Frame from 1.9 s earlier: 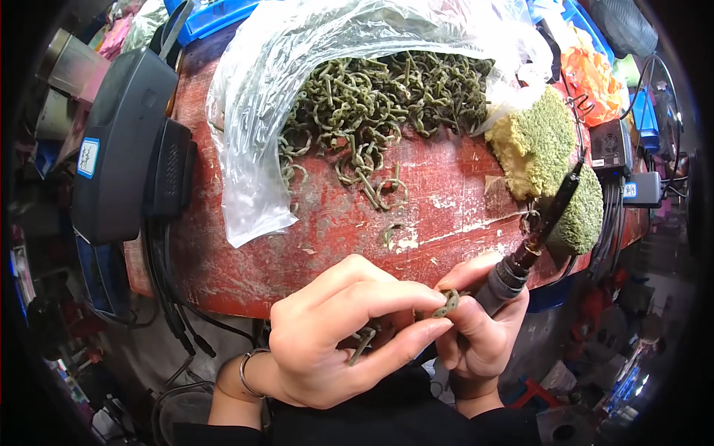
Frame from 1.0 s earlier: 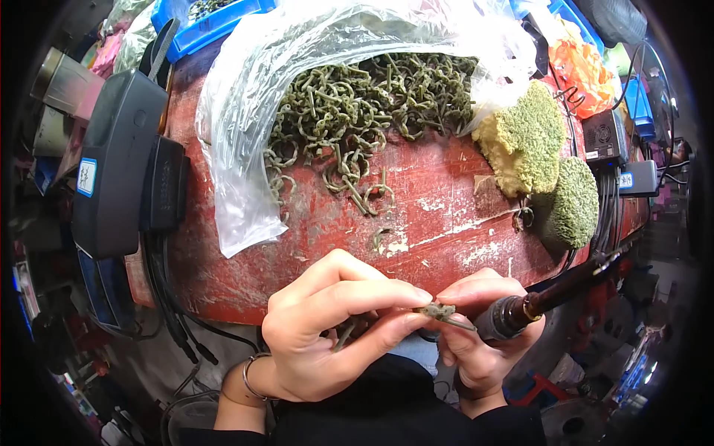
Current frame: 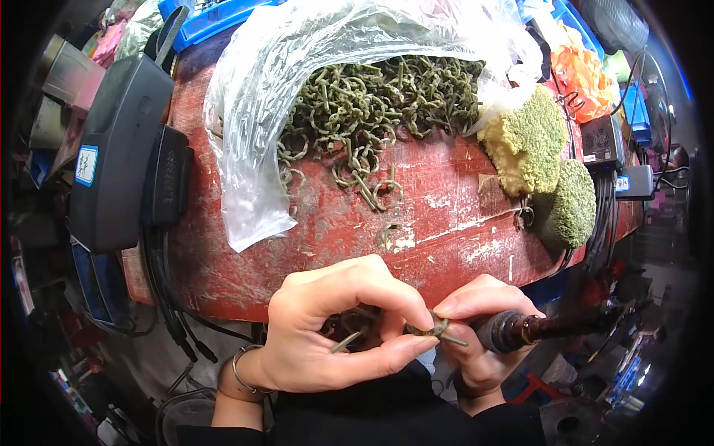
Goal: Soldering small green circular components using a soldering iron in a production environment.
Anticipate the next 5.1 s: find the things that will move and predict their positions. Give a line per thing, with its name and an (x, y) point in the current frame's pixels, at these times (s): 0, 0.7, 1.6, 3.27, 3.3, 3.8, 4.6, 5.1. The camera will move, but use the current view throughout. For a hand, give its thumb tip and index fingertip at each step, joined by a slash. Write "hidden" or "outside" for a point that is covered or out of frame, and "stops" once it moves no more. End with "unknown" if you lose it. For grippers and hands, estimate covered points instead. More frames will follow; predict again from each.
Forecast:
black soldering iron: (532, 328) (531, 314) (503, 313) (393, 186) (392, 187) (505, 274) (534, 288) (536, 299)
bunch of green rings: (350, 328) (350, 323) (344, 315) (298, 313) (301, 312) (356, 302) (382, 335) (375, 332)
green ring with stem: (433, 328) (429, 316) (422, 302) hidden hidden hidden hidden hidden
green ring with stem: (387, 194) (387, 194) (387, 194) hidden hidden (421, 275) (458, 304) (459, 294)
left hand: (422, 346)/(410, 321) (421, 333)/(413, 303) (412, 308)/(411, 279) (284, 260)/(315, 295) (298, 263)/(320, 292) (413, 294)/(403, 268) (441, 318)/(450, 288) (442, 314)/(438, 295)
right hand: (429, 327)/(447, 305) (432, 326)/(447, 300) (419, 330)/(438, 288) (391, 213)/(403, 189) (393, 216)/(405, 194) (431, 275)/(448, 252) (458, 304)/(467, 275) (459, 298)/(477, 253)

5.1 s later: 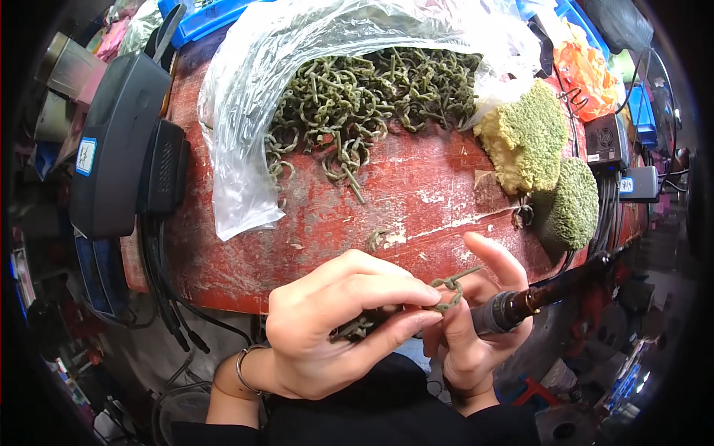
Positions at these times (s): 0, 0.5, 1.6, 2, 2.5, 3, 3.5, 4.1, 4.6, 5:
black soldering iron: (529, 302) (531, 296) (512, 323) (507, 325) (502, 323) (503, 322) (503, 320) (514, 320) (523, 323) (449, 225)
bunch of green rings: (357, 328) (348, 318) (334, 323) (335, 317) (340, 311) (336, 315) (340, 311) (344, 307) (341, 295) (286, 273)
green ring with stem: (446, 293) (442, 297) (424, 306) (418, 304) (415, 299) (417, 301) (417, 296) (408, 296) (395, 296) (312, 272)
left hand: (428, 313)/(422, 293) (413, 300)/(412, 281) (404, 319)/(402, 294) (399, 319)/(399, 291) (391, 310)/(401, 283) (384, 309)/(400, 285) (399, 305)/(399, 282) (403, 298)/(400, 277) (393, 300)/(400, 292) (321, 275)/(338, 256)
right hand: (448, 298)/(468, 251) (446, 305)/(451, 272) (409, 325)/(440, 286) (409, 321)/(437, 286) (408, 317)/(434, 285) (407, 321)/(435, 287) (410, 318)/(437, 283) (414, 323)/(432, 291) (423, 320)/(441, 279) (391, 241)/(396, 204)

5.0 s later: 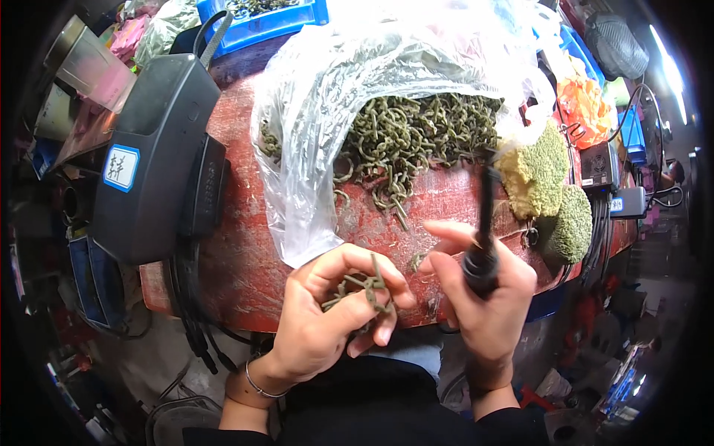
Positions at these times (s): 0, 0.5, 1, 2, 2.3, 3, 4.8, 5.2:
black soldering iron: (483, 248) (446, 210) (499, 253) (553, 303) (553, 309) (484, 306) (474, 314) (470, 314)
bunch of green rings: (349, 294) (317, 290) (369, 288) (384, 337) (385, 345) (366, 313) (365, 314) (369, 318)
green ring with stem: hidden (398, 214) (433, 258) (464, 306) (464, 312) (425, 266) stops
left hand: (385, 294)/(397, 277) (364, 284)/(363, 290) (415, 277)/(413, 240) (445, 311)/(441, 293) (446, 318)/(447, 302) (406, 283)/(412, 260) stops
right hand: (435, 262)/(439, 230) (419, 232)/(431, 224) (446, 269)/(450, 262) (474, 306)/(481, 286) (476, 312)/(484, 290) (460, 325)/(478, 306) (448, 332)/(475, 309) (447, 332)/(475, 309)

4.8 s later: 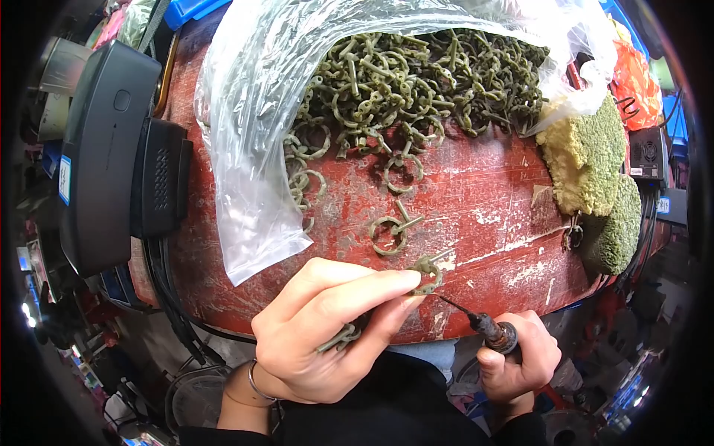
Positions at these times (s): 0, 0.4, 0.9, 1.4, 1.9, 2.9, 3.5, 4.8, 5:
black soldering iron: (491, 330) (486, 329) (485, 328) (493, 330) (512, 331) (483, 326) (479, 326) (542, 363) (548, 363)
bunch of green rings: (340, 337) (346, 341) (351, 347) (352, 347) (341, 343) (352, 343) (352, 347) (395, 391) (389, 379)
green ring with stem: (426, 277) (423, 276) (421, 276) (422, 275) (430, 292) (421, 280) (422, 281) (479, 342) (477, 345)
left hand: (400, 296)/(401, 279) (402, 299)/(405, 278) (401, 300)/(404, 279) (403, 301)/(402, 280) (411, 309)/(409, 292) (403, 295)/(407, 275) (400, 300)/(406, 283) (445, 345)/(473, 330) (449, 347)/(467, 333)
right hand: (455, 350)/(493, 323) (454, 349)/(493, 323) (453, 349)/(493, 321) (455, 348)/(494, 322) (456, 360)/(482, 320) (453, 347)/(490, 324) (448, 347)/(489, 324) (466, 359)/(503, 327) (466, 361)/(505, 326)

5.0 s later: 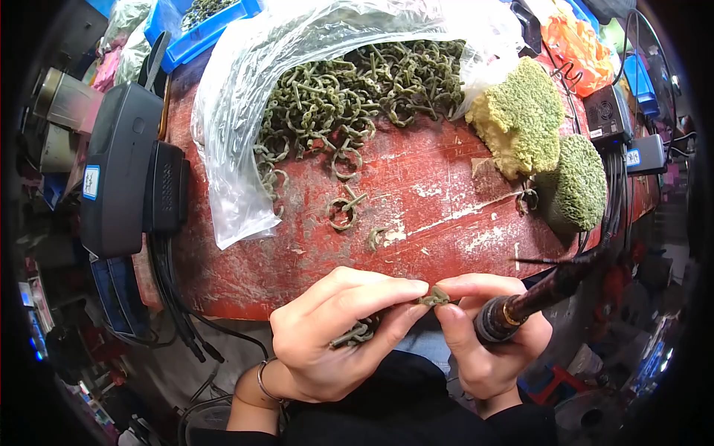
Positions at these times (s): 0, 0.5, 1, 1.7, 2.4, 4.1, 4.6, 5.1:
black soldering iron: (515, 310) (522, 300) (513, 273) (380, 191) (500, 257) (522, 277) (510, 280) (520, 290)
bunch of green rings: (355, 333) (344, 319) (351, 294) (275, 276) (315, 315) (350, 315) (348, 308) (351, 306)
green ring with stem: (434, 298) (426, 292) (405, 286) hidden hidden hidden hidden hidden
green ring with stem: (343, 213) (343, 213) (343, 213) (343, 213) (395, 288) (431, 276) (424, 279) (423, 278)
left hand: (409, 304)/(415, 280) (404, 299)/(403, 273) (394, 291)/(404, 285) (276, 278)/(298, 247) (388, 300)/(372, 274) (417, 302)/(409, 264) (419, 296)/(408, 260) (414, 299)/(403, 262)
right hand: (432, 320)/(456, 275) (428, 312)/(452, 277) (432, 295)/(431, 274) (371, 222)/(374, 193) (415, 293)/(424, 276) (440, 289)/(461, 258) (432, 295)/(449, 257) (435, 302)/(457, 260)

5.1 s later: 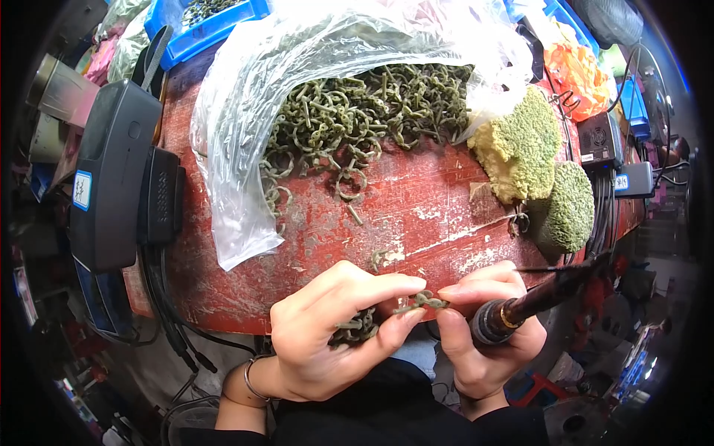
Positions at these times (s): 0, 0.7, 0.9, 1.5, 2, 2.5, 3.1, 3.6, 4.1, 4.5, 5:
black soldering iron: (512, 313) (488, 312) (489, 317) (522, 282) (387, 217) (330, 220) (457, 246) (528, 273) (519, 253) (548, 273) (540, 310)
bunch of green rings: (355, 327) (350, 314) (346, 318) (322, 303) (271, 282) (228, 281) (295, 295) (357, 336) (374, 341) (356, 342) (352, 330)
green ring with stem: (424, 301) (418, 301) (417, 302) (395, 295) hidden hidden hidden hidden hidden hidden hidden
green ring with stem: (350, 183) (350, 183) (350, 183) (350, 183) (334, 229) (346, 248) (365, 277) (422, 306) (440, 303) (445, 308) (437, 313)
left hand: (414, 320)/(406, 286) (408, 312)/(404, 278) (407, 319)/(400, 284) (377, 300)/(382, 276) (259, 275)/(297, 251) (252, 274)/(265, 286) (345, 292)/(342, 249) (425, 318)/(414, 297) (429, 315)/(428, 294) (431, 325)/(421, 305) (422, 326)/(404, 290)
right hand: (431, 321)/(456, 285) (422, 323)/(442, 284) (419, 328)/(440, 291) (434, 284)/(439, 247) (371, 250)/(373, 218) (340, 253)/(338, 215) (383, 281)/(388, 270) (454, 304)/(446, 279) (462, 290)/(448, 283) (484, 295)/(462, 268) (449, 320)/(447, 289)

